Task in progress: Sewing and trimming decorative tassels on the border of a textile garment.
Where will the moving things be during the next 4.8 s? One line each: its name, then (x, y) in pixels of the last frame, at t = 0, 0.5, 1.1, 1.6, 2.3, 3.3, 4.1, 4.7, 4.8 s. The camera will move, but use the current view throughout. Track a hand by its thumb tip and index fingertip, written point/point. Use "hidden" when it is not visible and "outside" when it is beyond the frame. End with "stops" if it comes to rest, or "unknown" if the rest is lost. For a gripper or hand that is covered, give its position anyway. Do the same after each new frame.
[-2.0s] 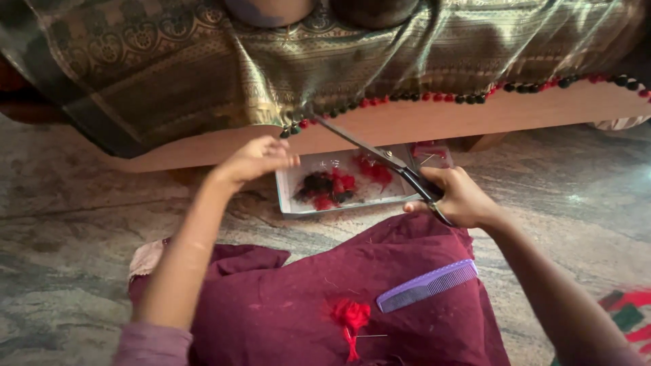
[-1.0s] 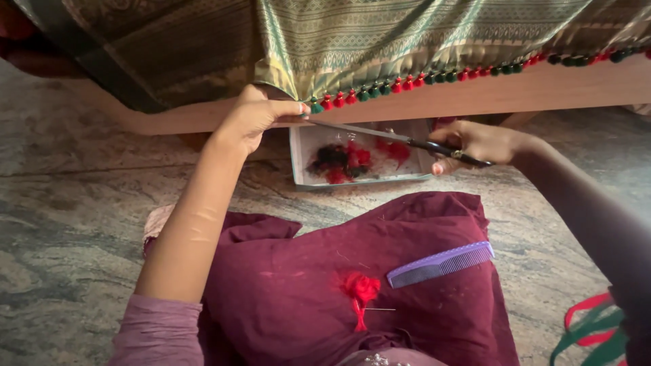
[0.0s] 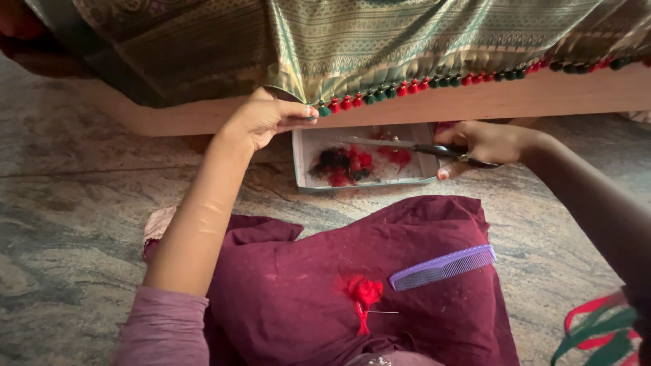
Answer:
black-handled scissors: (419, 148) (410, 138) (408, 139) (413, 141) (418, 145) (422, 176) (380, 293) (374, 326) (375, 326)
left hand: (309, 112)/(309, 107) (313, 112)/(311, 110) (310, 111)/(313, 110) (312, 112)/(314, 112) (313, 109)/(316, 108) (307, 87)/(314, 87) (306, 92)/(314, 90) (304, 103)/(305, 98) (304, 106)/(307, 104)
right hand: (440, 178)/(460, 166) (430, 169)/(451, 162) (429, 170)/(449, 163) (434, 173)/(455, 165) (436, 175)/(458, 165) (438, 202)/(447, 194) (413, 323)/(425, 307) (410, 356)/(413, 336) (412, 355)/(411, 339)

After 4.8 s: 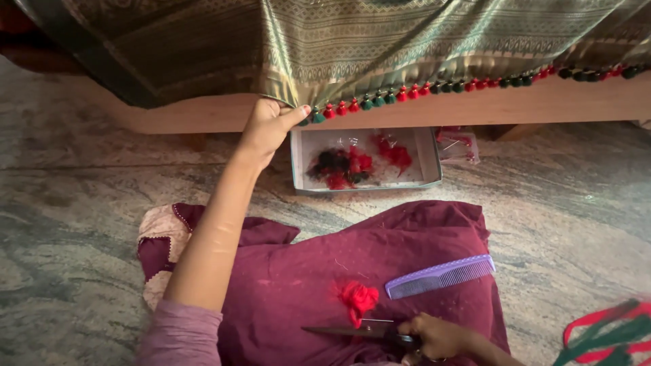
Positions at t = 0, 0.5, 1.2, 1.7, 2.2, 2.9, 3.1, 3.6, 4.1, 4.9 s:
black-handled scissors: (372, 333) (373, 337) (372, 336) (372, 338) (374, 337) (419, 234) (413, 183) (413, 142) (409, 140) (376, 306)
left hand: (307, 109)/(310, 107) (302, 92)/(313, 88) (323, 123)/(325, 126) (297, 101)/(300, 95) (268, 79)/(296, 78) (308, 94)/(308, 94) (308, 101)/(308, 96) (309, 109)/(309, 105) (307, 113)/(308, 111) (295, 95)/(306, 94)
right hand: (409, 364)/(409, 348) (412, 360)/(403, 348) (408, 361)/(404, 346) (407, 361)/(405, 348) (414, 355)/(402, 348) (430, 254)/(410, 241) (440, 208)/(444, 203) (438, 168)/(448, 166) (431, 165)/(450, 166) (416, 337)/(426, 315)

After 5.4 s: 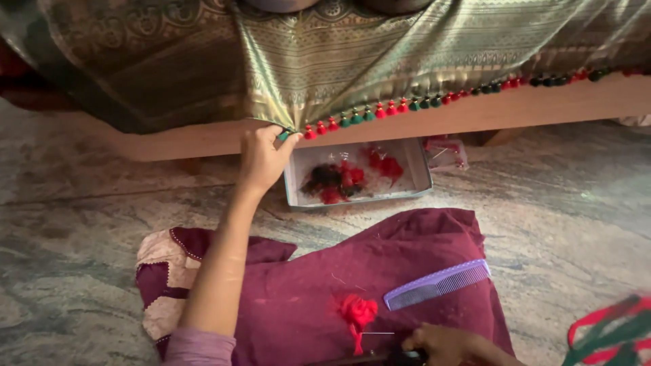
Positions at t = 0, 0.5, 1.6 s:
black-handled scissors: (387, 358) (380, 362) (373, 361)
left hand: (301, 133)/(293, 138) (291, 129)/(309, 122) (292, 131)/(308, 123)
right hand: outside/(417, 362) outside/(408, 364) (417, 365)/(403, 355)

